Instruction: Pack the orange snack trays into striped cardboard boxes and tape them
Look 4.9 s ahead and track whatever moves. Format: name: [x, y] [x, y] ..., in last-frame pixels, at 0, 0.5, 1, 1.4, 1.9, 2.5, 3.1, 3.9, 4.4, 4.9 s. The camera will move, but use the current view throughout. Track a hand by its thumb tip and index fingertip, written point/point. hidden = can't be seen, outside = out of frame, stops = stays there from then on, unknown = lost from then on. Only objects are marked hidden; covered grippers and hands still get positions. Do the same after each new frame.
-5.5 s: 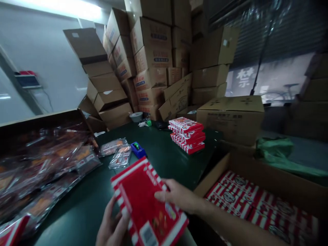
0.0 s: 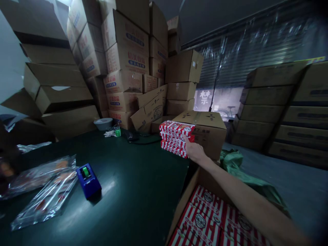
wrapped orange snack tray: [46, 198] [46, 198] [46, 198] [46, 198] [46, 198] outside hidden hidden hidden hidden

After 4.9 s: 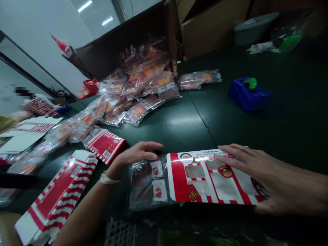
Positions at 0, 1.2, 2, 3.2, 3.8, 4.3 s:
red striped snack box: [215, 178] [201, 182] [220, 196] outside outside outside
wrapped orange snack tray: [151, 182] [152, 190] hidden hidden hidden hidden
left hand: [156, 159]/[160, 150] [157, 182]/[157, 164] [144, 192]/[124, 143] outside [194, 244]/[191, 244] [191, 241]/[191, 245]
right hand: [245, 193]/[215, 158] [237, 198]/[205, 161] [256, 209]/[227, 174] outside [224, 244]/outside outside

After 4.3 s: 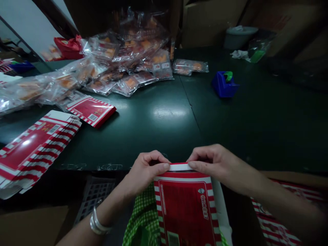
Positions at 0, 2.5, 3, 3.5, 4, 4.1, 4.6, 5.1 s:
red striped snack box: [187, 205] hidden hidden hidden [251, 147] [253, 159] [232, 156] [224, 144]
right hand: [187, 165]/[188, 175] [237, 80]/[236, 83] [239, 87]/[235, 89] [245, 80]/[240, 85] [322, 185]/[292, 192] [306, 181]/[280, 188] [240, 151]/[242, 160] [262, 166]/[239, 148]

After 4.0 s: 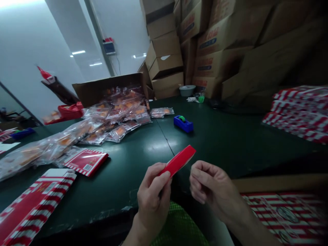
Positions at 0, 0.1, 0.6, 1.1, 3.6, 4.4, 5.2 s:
red striped snack box: [177, 163] [180, 169] [177, 171] [176, 165] hidden hidden hidden
red striped snack box: [31, 204] [31, 204] [31, 204] [31, 204] [6, 208] [129, 204] [153, 163]
left hand: [165, 180]/[173, 177] [170, 185]/[179, 184] [165, 185]/[168, 181] [190, 204]/[201, 207] outside [117, 197]/[120, 188] [145, 164]/[142, 158]
right hand: [189, 171]/[196, 181] [191, 172]/[198, 183] [185, 167]/[193, 174] [204, 174]/[188, 165] [109, 202]/[111, 204] [129, 196]/[139, 200] [146, 151]/[147, 156]

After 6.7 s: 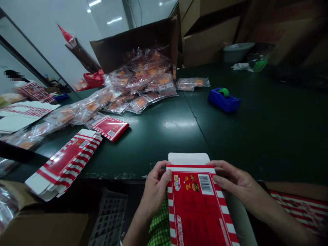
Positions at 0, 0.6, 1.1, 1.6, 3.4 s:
red striped snack box: [197, 205] [212, 243] [218, 240] [221, 235] [195, 166]
left hand: [174, 168]/[173, 166] [181, 182]/[180, 183] [192, 175]/[187, 180] [190, 182]/[187, 176] [171, 141]/[170, 139]
right hand: [211, 174]/[203, 165] [221, 189]/[218, 191] [213, 178]/[216, 180] [247, 193]/[233, 173] [238, 90]/[232, 95]

